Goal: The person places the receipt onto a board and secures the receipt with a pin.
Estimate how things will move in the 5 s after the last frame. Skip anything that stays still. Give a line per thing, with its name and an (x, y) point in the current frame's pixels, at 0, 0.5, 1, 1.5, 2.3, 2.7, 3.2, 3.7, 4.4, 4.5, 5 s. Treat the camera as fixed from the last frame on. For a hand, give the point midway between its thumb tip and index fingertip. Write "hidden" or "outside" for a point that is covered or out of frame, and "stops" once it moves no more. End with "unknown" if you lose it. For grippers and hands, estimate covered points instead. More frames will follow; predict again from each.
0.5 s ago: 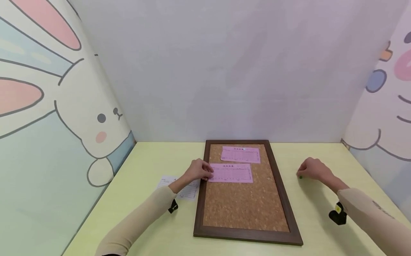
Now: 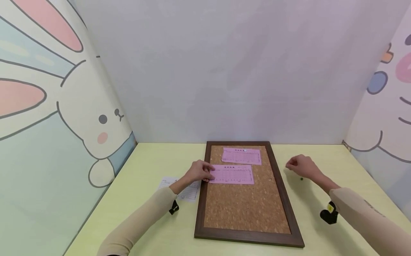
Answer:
orange push pin: (286, 167) (238, 163) (230, 166) stops
left hand: (215, 177) (215, 176) (215, 176) (215, 176) (215, 176) (215, 176) (215, 176) (211, 172) (164, 180) (165, 183) (165, 187)
right hand: (289, 169) (241, 165) (232, 167) (232, 167) (232, 166) (233, 168) (235, 168) (250, 171) (242, 185) (240, 187) (236, 192)

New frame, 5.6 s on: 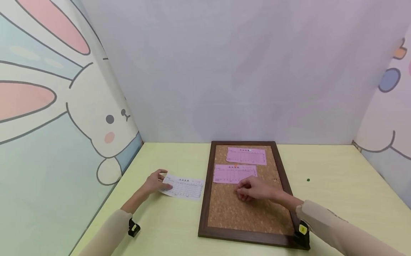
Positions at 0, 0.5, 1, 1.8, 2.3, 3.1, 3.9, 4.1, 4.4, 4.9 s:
white paper receipt: (183, 188) (178, 187) (174, 175) (193, 178) (202, 182) (214, 185) (226, 189) (228, 190) (231, 191) (238, 195)
left hand: (167, 182) (161, 181) (153, 174) (173, 175) (182, 178) (193, 181) (204, 184) (206, 186) (208, 186) (215, 190)
right hand: (238, 194) (239, 194) (234, 197) (227, 184) (227, 186) (237, 187) (249, 188) (252, 188) (255, 190) (261, 194)

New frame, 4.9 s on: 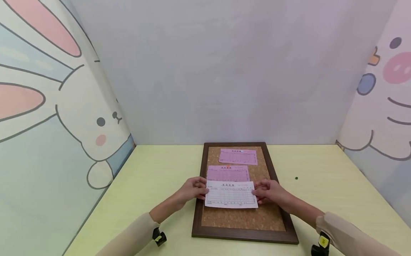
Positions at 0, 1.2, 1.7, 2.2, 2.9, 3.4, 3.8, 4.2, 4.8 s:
white paper receipt: (231, 194) (237, 203) (238, 204) (237, 205) stops
green push pin: (296, 178) (296, 178) (296, 178) (297, 180) (287, 178) (245, 194) (243, 195) stops
left hand: (209, 190) (217, 201) stops
right hand: (253, 192) (284, 173) (300, 174) (301, 181) (289, 180) (249, 195) (245, 198) stops

